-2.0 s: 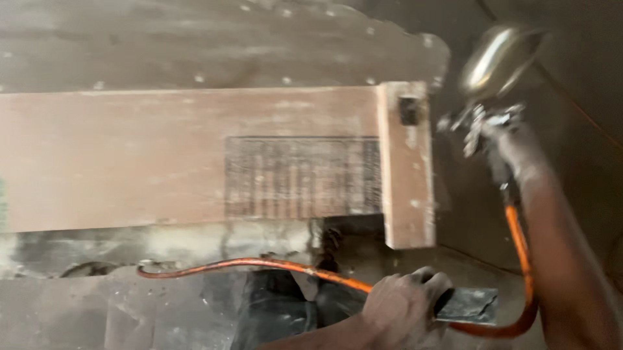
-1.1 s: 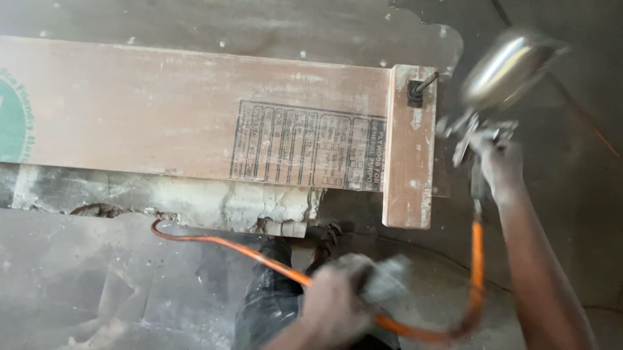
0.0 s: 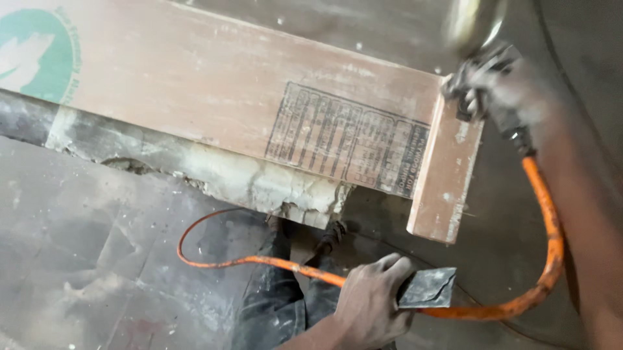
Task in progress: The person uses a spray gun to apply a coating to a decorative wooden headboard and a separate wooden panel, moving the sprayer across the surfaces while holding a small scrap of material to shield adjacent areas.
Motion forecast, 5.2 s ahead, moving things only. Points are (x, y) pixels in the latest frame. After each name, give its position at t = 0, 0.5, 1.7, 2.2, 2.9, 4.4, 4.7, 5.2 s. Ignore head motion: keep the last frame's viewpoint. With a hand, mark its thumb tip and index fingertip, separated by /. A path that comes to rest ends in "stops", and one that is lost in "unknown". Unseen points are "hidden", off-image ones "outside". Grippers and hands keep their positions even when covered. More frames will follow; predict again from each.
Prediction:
metal spray gun with cup: (477, 66) (449, 159) (292, 67) (156, 13) outside outside (85, 50) (300, 106)
orange air hose: (321, 276) (203, 268) (112, 201) outside outside outside outside (137, 216)
small flat gray scrap: (426, 289) (281, 277) (173, 81) (49, 47) outside (53, 88) (113, 124) (194, 125)
left hand: (411, 301)/(413, 275) (273, 289)/(271, 283) (174, 86)/(178, 80) (44, 58)/(36, 39) outside (46, 103)/(57, 92) (106, 122)/(120, 116) (187, 121)/(197, 103)
right hand: (476, 72)/(479, 76) (435, 168)/(433, 167) (289, 65)/(278, 69) (149, 16)/(144, 25) outside outside/(2, 67) (79, 68)/(86, 79) (288, 109)/(283, 117)

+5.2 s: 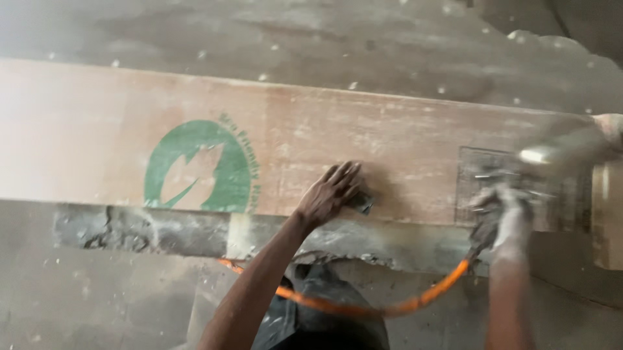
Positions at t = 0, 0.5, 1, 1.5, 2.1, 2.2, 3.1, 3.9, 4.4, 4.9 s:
metal spray gun with cup: (516, 180) (573, 226) (438, 230) (545, 278) (381, 258) (343, 248) (127, 223) (123, 304) (142, 242) (145, 211)
orange air hose: (346, 310) (362, 327) (359, 334) (359, 347) outside outside outside outside outside outside
small flat gray scrap: (359, 201) (357, 202) (356, 265) (281, 257) (189, 246) (174, 245) (94, 245) (107, 244) (139, 264) (128, 260)
left hand: (347, 198)/(360, 180) (349, 199)/(354, 173) (347, 255)/(367, 239) (319, 267)/(334, 248) (198, 255)/(204, 233) (167, 248)/(162, 229) (92, 247)/(82, 236) (108, 243)/(135, 241) (152, 269)/(162, 252) (132, 288)/(129, 232)
right hand: (498, 184)/(486, 189) (557, 240)/(545, 235) (439, 256)/(428, 246) (525, 287)/(519, 286) (374, 277)/(372, 272) (338, 267)/(338, 259) (149, 244)/(148, 220) (141, 333)/(137, 311) (155, 264)/(170, 241) (116, 240)/(153, 215)

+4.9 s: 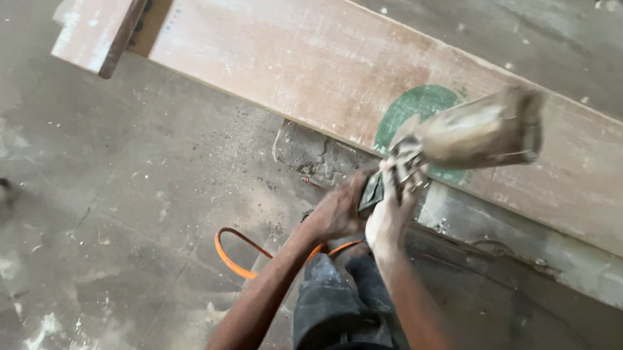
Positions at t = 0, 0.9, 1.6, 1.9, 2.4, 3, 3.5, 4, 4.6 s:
metal spray gun with cup: (421, 152) (350, 183) (357, 184) (349, 180) (356, 178) (454, 306) (405, 227) (466, 349) (298, 260)
orange air hose: (238, 270) (274, 342) (271, 336) (277, 335) (261, 333) (244, 308) outside (240, 309) (216, 280)
small flat gray scrap: (370, 192) (321, 226) (326, 227) (321, 223) (327, 215) (364, 302) (353, 249) hidden hidden
left hand: (373, 220)/(373, 167) (336, 253)/(347, 236) (334, 258)/(342, 240) (329, 255)/(334, 240) (327, 242)/(336, 219) outside/(375, 337) (352, 299)/(371, 283) (319, 339)/(332, 327) (238, 321)/(262, 308)
right hand: (386, 171)/(416, 158) (396, 161)/(386, 162) (366, 202)/(366, 191) (367, 210)/(366, 209) (367, 213)/(354, 190) (343, 197)/(334, 181) (350, 210)/(341, 196) (359, 221)/(349, 207) (371, 227)/(358, 207)

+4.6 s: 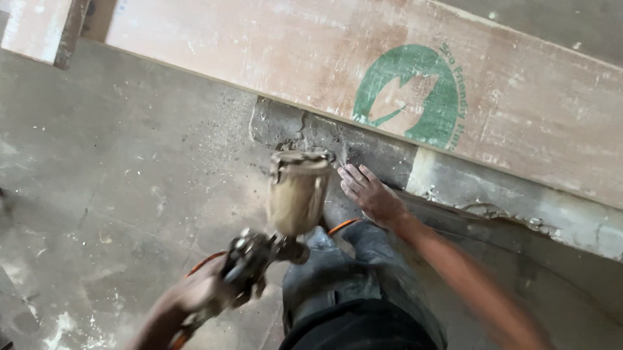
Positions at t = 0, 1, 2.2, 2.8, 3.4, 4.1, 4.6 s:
metal spray gun with cup: (282, 238) (406, 252) (281, 194) (235, 256) (352, 249) outside outside
orange air hose: (200, 264) (207, 303) (241, 340) (279, 259) (227, 273) (361, 326) outside
small flat gray scrap: hidden (358, 252) hidden hidden hidden outside hidden
left hand: (224, 302)/(250, 288) (347, 304)/(367, 303) (276, 257)/(284, 233) (214, 322)/(236, 307) (316, 299)/(328, 283) outside/(452, 348) outside
right hand: (360, 201)/(345, 181) (414, 161)/(410, 147) (451, 189)/(449, 175) (423, 205)/(419, 192) (387, 224)/(395, 209) outside outside

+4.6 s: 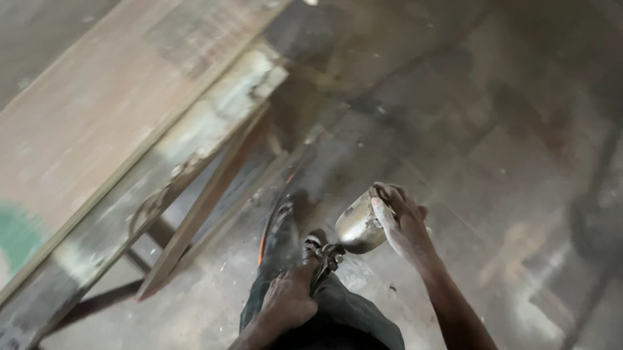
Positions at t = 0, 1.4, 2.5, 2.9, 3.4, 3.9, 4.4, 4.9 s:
metal spray gun with cup: (341, 245) (486, 13) outside outside outside outside outside outside
orange air hose: (263, 248) (350, 112) outside outside outside outside outside outside
left hand: (308, 298)/(317, 264) (513, 0)/outside outside outside outside outside outside outside
right hand: (377, 204)/(379, 187) (521, 28)/(498, 27) outside outside outside outside outside outside

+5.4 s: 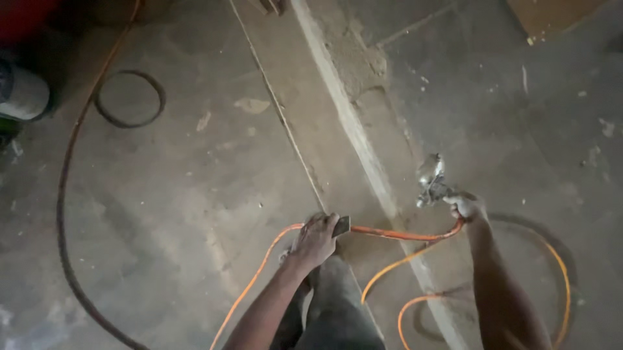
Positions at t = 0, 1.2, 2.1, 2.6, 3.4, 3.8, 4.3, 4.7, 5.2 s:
metal spray gun with cup: (434, 187) (411, 157) (411, 157) (411, 157) hidden hidden hidden hidden hidden
orange air hose: (385, 233) (323, 186) (286, 154) (286, 154) hidden hidden hidden hidden hidden
small flat gray scrap: (341, 227) (278, 275) (146, 236) (43, 206) outside outside outside outside outside
left hand: (330, 233)/(334, 219) (277, 282)/(282, 272) (151, 320)/(168, 310) (42, 197)/(63, 191) outside outside outside outside outside
right hand: (447, 193)/(449, 191) (381, 205)/(386, 197) (263, 243)/(265, 235) (109, 210)/(112, 205) outside outside outside unknown

